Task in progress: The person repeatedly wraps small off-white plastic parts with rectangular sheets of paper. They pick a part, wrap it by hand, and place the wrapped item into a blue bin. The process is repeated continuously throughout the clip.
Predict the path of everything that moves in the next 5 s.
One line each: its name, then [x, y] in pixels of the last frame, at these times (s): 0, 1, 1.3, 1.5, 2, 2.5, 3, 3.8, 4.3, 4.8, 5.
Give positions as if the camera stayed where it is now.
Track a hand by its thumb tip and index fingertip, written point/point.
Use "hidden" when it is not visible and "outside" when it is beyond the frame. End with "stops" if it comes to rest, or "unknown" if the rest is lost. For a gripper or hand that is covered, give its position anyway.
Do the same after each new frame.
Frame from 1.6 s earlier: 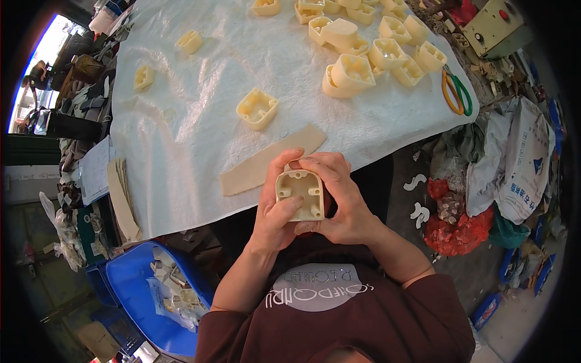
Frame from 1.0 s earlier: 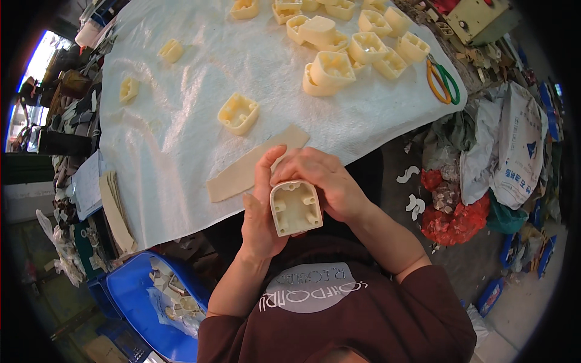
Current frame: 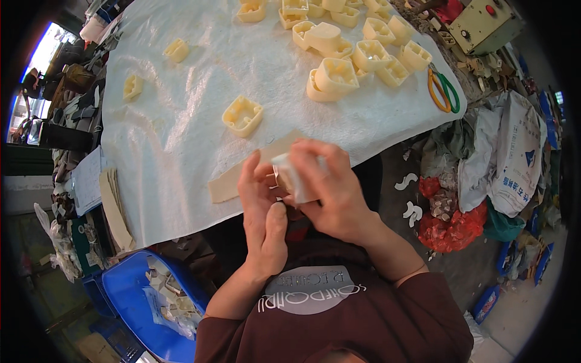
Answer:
off-white plastic part with beige covering: [296, 177] [292, 188] [305, 205] [310, 215] [296, 195] [281, 189] [218, 211] [147, 276] [155, 284] [158, 283] [155, 279]
beige wrapping strip: [234, 180] [234, 180] [234, 180] [234, 180] [234, 180] [234, 180] [234, 180] [231, 185] [227, 185] [229, 173] [234, 151]
thin stack of beige strips: hidden hidden hidden hidden hidden hidden hidden hidden hidden [245, 168] [257, 149]
left hand: [273, 201]/[257, 150] [287, 190]/[281, 161] [310, 214]/[306, 165] [318, 214]/[315, 174] [294, 188]/[288, 167] [287, 204]/[278, 174] [183, 213]/[228, 176] [141, 279]/[146, 254] [146, 283]/[153, 260] [168, 284]/[147, 286] [161, 279]/[139, 282]
right hand: [292, 204]/[288, 158] [306, 198]/[300, 158] [323, 171]/[298, 167] [307, 186]/[300, 193] [318, 186]/[295, 169] [297, 216]/[293, 159] [292, 164]/[290, 157] [263, 181]/[254, 171] [263, 179]/[252, 171] [255, 162]/[253, 158] [266, 146]/[266, 142]

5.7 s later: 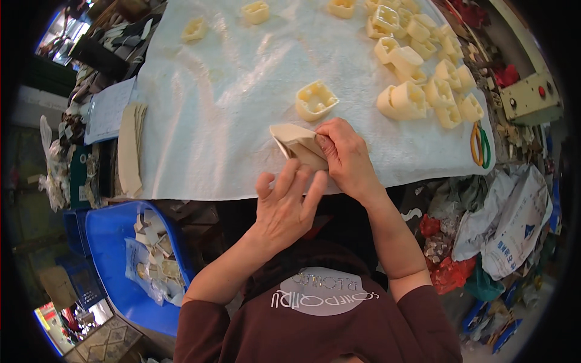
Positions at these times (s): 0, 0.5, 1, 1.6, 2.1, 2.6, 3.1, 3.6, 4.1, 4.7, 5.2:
off-white hollow plastic part: [316, 101] [316, 101] [316, 95] [327, 202] [324, 208] [326, 207] [327, 204] [332, 203] [330, 194] [339, 214] [350, 214]
beige wrapping strip: [300, 136] [460, 170] [458, 174] [375, 215] [358, 219] [365, 215] [370, 212] [368, 208] [367, 209] [386, 202] [395, 193]
thin stack of beige strips: [304, 155] [317, 153] hidden hidden hidden hidden hidden hidden hidden hidden hidden
left hand: [310, 194]/[319, 176] [293, 182]/[305, 159] [314, 103]/[321, 75] [334, 217]/[340, 181] [321, 225]/[341, 199] [323, 223]/[342, 195] [321, 223]/[341, 194] [337, 226]/[344, 194] [336, 224]/[343, 203] [336, 254]/[335, 232] [357, 253]/[349, 229]
right hand: [321, 135]/[322, 133] [489, 153]/[483, 141] [453, 186]/[467, 175] [368, 217]/[376, 206] [345, 225]/[357, 216] [349, 219]/[360, 213] [353, 216]/[360, 209] [351, 216]/[365, 206] [316, 287]/[333, 257] [386, 204]/[374, 179] [377, 200]/[363, 181]

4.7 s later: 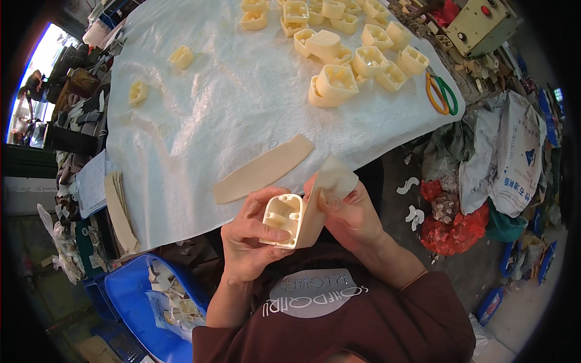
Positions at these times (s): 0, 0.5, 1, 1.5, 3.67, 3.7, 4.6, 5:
off-white hollow plastic part: [284, 221] [293, 217] [290, 219] [287, 211] [301, 206] [298, 203] [297, 193] [290, 196]
beige wrapping strip: [322, 195] [330, 184] [330, 180] [327, 187] [310, 233] [305, 227] hidden hidden
left hand: [294, 257]/[285, 238] [313, 251]/[298, 231] [302, 251]/[284, 235] [313, 235]/[282, 202] [309, 248]/[290, 166] [311, 243]/[284, 164] [302, 215]/[267, 164] [292, 216]/[264, 160]
right hand: [327, 196]/[312, 176] [317, 196]/[302, 181] [323, 195]/[310, 192] [322, 197]/[318, 188] [313, 215]/[285, 185] [311, 211]/[285, 182] [306, 193]/[286, 165] [297, 224]/[285, 168]

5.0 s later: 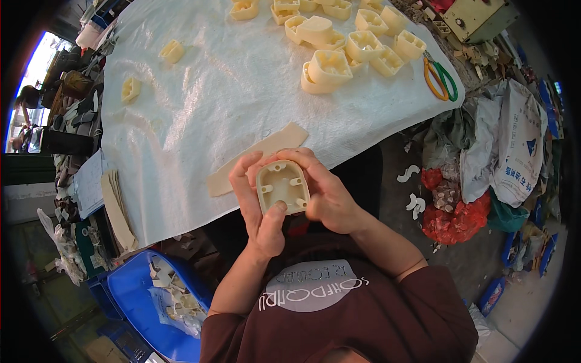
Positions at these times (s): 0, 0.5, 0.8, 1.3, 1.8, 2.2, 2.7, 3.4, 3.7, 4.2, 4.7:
off-white hollow plastic part: [282, 187] [279, 192] [281, 201] [292, 206] [277, 191] [289, 190] [290, 165] [289, 183] [308, 210] [299, 192] [292, 189]
left hand: [285, 207]/[255, 150] [263, 192]/[273, 147] [263, 188]/[282, 155] [242, 180]/[282, 151] [258, 172]/[265, 142] [241, 173]/[269, 143] [281, 188]/[267, 145] [283, 185]/[278, 152] [311, 211]/[308, 167] [305, 195]/[305, 161] [285, 179]/[285, 161]
right hand: [290, 215]/[277, 158] [278, 235]/[280, 162] [287, 243]/[275, 171] [293, 166]/[278, 176] [296, 193]/[275, 156] [291, 196]/[284, 149] [292, 196]/[297, 138] [304, 193]/[290, 158] [305, 178]/[289, 181] [318, 167]/[287, 172] [312, 181]/[285, 153]

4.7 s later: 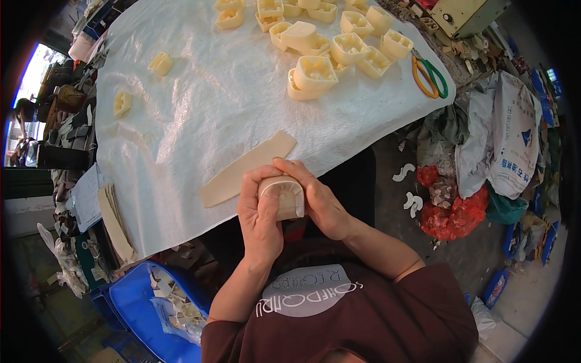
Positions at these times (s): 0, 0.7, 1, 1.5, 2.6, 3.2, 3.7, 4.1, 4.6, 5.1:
off-white hollow plastic part: [281, 198] [260, 205] [199, 223] [146, 284] hidden hidden hidden hidden hidden hidden
off-white hollow plastic part: [316, 74] [316, 74] [316, 74] [316, 74] [316, 74] [319, 68] [289, 57] [253, 91] [217, 96] [263, 213]
off-white hollow plastic part: [300, 90] [300, 90] [300, 90] [300, 90] [300, 90] [284, 96] [270, 102] [260, 107] [250, 101] [250, 101]
beige wrapping strip: [281, 182] [263, 206] [201, 223] [145, 285] hidden hidden hidden hidden hidden hidden
beige wrapping strip: [245, 168] [245, 168] [245, 168] [230, 180] [319, 113] [409, 121] [409, 118] [403, 128] [369, 153] [294, 217]
left hand: [274, 189]/[274, 170] [277, 211]/[260, 185] [165, 217]/[210, 193] [144, 282]/[139, 281] [244, 199]/[242, 180] [317, 101]/[337, 72] [289, 89]/[306, 64] [255, 122]/[271, 95] [195, 113]/[201, 71] [271, 225]/[267, 200]
right hand: [301, 190]/[274, 162] [259, 219]/[261, 181] [270, 168]/[266, 160] [251, 195]/[244, 182] [351, 95]/[360, 84] [447, 119]/[435, 103] [439, 119]/[428, 104] [436, 126]/[424, 108] [368, 150]/[371, 133] [290, 223]/[300, 211]

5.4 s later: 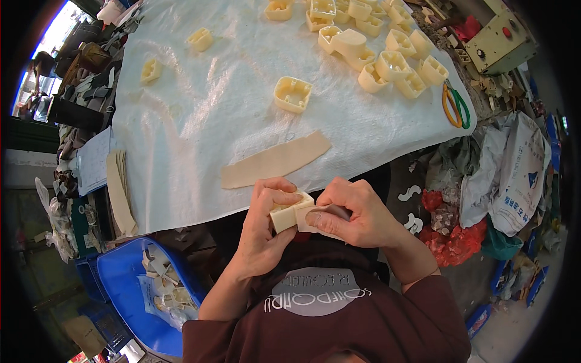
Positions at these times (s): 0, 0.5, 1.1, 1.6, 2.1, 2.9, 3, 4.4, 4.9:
off-white hollow plastic part: [290, 211] [295, 210] [289, 198] [298, 215] [309, 221] [307, 205] [301, 205] [317, 211] [330, 224]
beige wrapping strip: [320, 218] [322, 211] [322, 203] [343, 200] [345, 190] [355, 181] [349, 186] [328, 201] [330, 232]
left hand: [292, 228]/[297, 202] [298, 228]/[302, 199] [305, 219]/[298, 196] [306, 252]/[300, 227] [310, 261]/[305, 237] [326, 238]/[297, 191] [329, 225]/[292, 184] [328, 224]/[317, 186] [341, 251]/[336, 207]
right hand: [312, 221]/[329, 219] [314, 221]/[326, 212] [301, 280]/[310, 251] [351, 203]/[336, 183] [335, 202]/[315, 184] [336, 201]/[326, 192] [334, 201]/[328, 193] [336, 228]/[340, 199] [337, 232]/[311, 174]

